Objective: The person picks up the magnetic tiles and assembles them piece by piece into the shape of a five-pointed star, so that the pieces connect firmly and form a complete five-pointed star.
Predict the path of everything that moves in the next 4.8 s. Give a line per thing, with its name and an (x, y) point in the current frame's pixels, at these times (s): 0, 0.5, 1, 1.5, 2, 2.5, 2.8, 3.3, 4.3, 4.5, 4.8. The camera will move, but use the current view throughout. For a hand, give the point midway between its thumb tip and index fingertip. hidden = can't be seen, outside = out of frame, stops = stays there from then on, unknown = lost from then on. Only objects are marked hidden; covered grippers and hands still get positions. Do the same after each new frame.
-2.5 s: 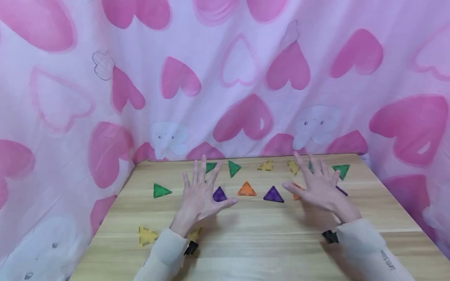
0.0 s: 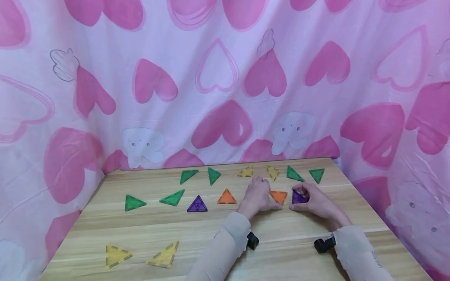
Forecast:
purple triangular magnetic tile: (299, 197) (295, 198) (295, 198) (295, 198) (287, 198) (286, 198) (282, 197) stops
orange triangular magnetic tile: (279, 197) (281, 196) (282, 195) (281, 194) (275, 193) (274, 194) stops
left hand: (277, 203) (277, 202) (274, 197) (252, 202) (251, 208) (256, 206) (257, 205) (258, 202) (254, 200) (248, 195) (231, 197)
right hand: (293, 198) (288, 199) (288, 198) (288, 198) (280, 197) (279, 196) (276, 196) (275, 197) (278, 194) (281, 193) (284, 193)

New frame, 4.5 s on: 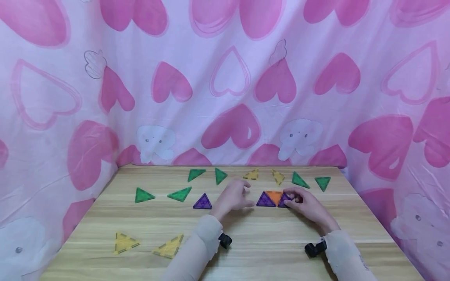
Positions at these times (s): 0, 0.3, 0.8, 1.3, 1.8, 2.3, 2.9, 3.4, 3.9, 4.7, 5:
orange triangular magnetic tile: (231, 197) (233, 197) (234, 199) (234, 204) (238, 213) (249, 223) (258, 224) (263, 223) (274, 220) (289, 213) (289, 214)
left hand: (253, 196) (236, 197) (233, 198) (231, 202) (233, 214) (243, 224) (254, 226) (258, 227) (272, 224) (285, 217) (284, 219)

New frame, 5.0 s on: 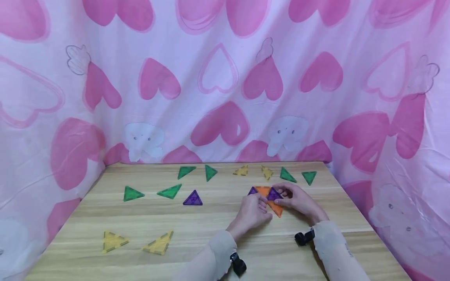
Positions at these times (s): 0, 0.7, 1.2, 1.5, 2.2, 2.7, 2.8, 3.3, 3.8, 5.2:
purple triangular magnetic tile: (274, 194) (274, 195) (274, 195) (274, 195) (274, 195) (273, 195) (273, 195) (270, 196) (262, 197) (256, 203)
orange triangular magnetic tile: (264, 190) (264, 192) (263, 191) (263, 192) (263, 192) (262, 191) (262, 191) (259, 193) (251, 194) (243, 198)
purple triangular magnetic tile: (253, 191) (254, 196) (254, 195) (254, 195) (254, 195) (253, 195) (253, 195) (250, 196) (241, 198) (234, 203)
orange triangular magnetic tile: (276, 208) (277, 209) (276, 208) (277, 208) (277, 208) (276, 209) (276, 209) (273, 209) (263, 210) (259, 214)
purple triangular magnetic tile: (193, 199) (193, 199) (195, 198) (197, 199) (205, 205) (208, 207) (209, 208) (221, 213) (237, 212) (235, 214)
left hand: (272, 212) (229, 201) (193, 197) (193, 200) (198, 205) (202, 210) (203, 211) (217, 215) (232, 214) (229, 207)
right hand: (276, 195) (274, 195) (274, 195) (274, 196) (274, 196) (275, 195) (275, 195) (271, 196) (262, 197) (310, 188)

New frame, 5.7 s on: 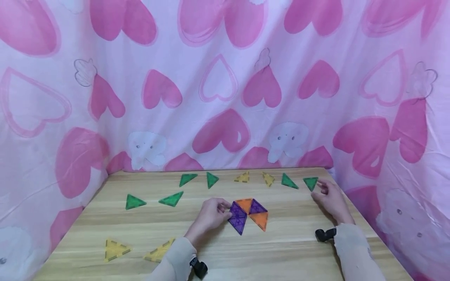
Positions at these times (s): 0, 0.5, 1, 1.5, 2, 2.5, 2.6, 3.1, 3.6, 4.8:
green triangular magnetic tile: (311, 183) (310, 182) (310, 182) (310, 185) (312, 182) (313, 182) (312, 183) (304, 186) stops
green triangular magnetic tile: (288, 182) (288, 182) (288, 182) (288, 182) (288, 182) (289, 187) (289, 187) (294, 188) stops
left hand: (232, 213) (258, 193) (278, 185) (289, 187) (291, 194) (289, 194) (289, 194) (294, 194) (296, 194) (233, 184)
right hand: (318, 187) (316, 188) (314, 188) (315, 191) (316, 189) (319, 186) (317, 187) (308, 193) stops

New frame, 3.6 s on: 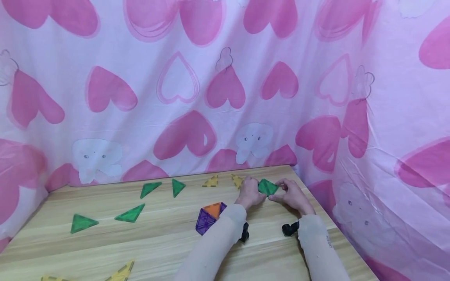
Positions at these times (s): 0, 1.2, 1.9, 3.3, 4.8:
yellow triangular magnetic tile: (212, 182) (212, 182) (212, 182) (213, 188) (221, 186)
yellow triangular magnetic tile: (236, 181) (236, 181) (236, 180) (234, 183) (228, 185)
left hand: (264, 193) (201, 190) (212, 187) (209, 191) (219, 188)
right hand: (274, 193) (275, 189) (244, 180) (235, 186) (231, 189)

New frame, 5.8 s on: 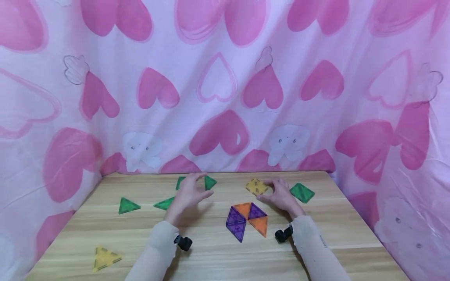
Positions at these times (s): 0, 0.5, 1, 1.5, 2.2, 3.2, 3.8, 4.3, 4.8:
green triangular magnetic tile: (181, 181) (183, 182) (185, 183) (186, 184) (193, 187) (203, 188) stops
left hand: (210, 183) (187, 185) (189, 188) (184, 190) (192, 195) (204, 193) (196, 180) (140, 192) (130, 205)
right hand: (262, 191) (262, 191) (254, 173) (214, 179) (214, 190) (212, 192) (212, 192) (212, 192) (211, 183)

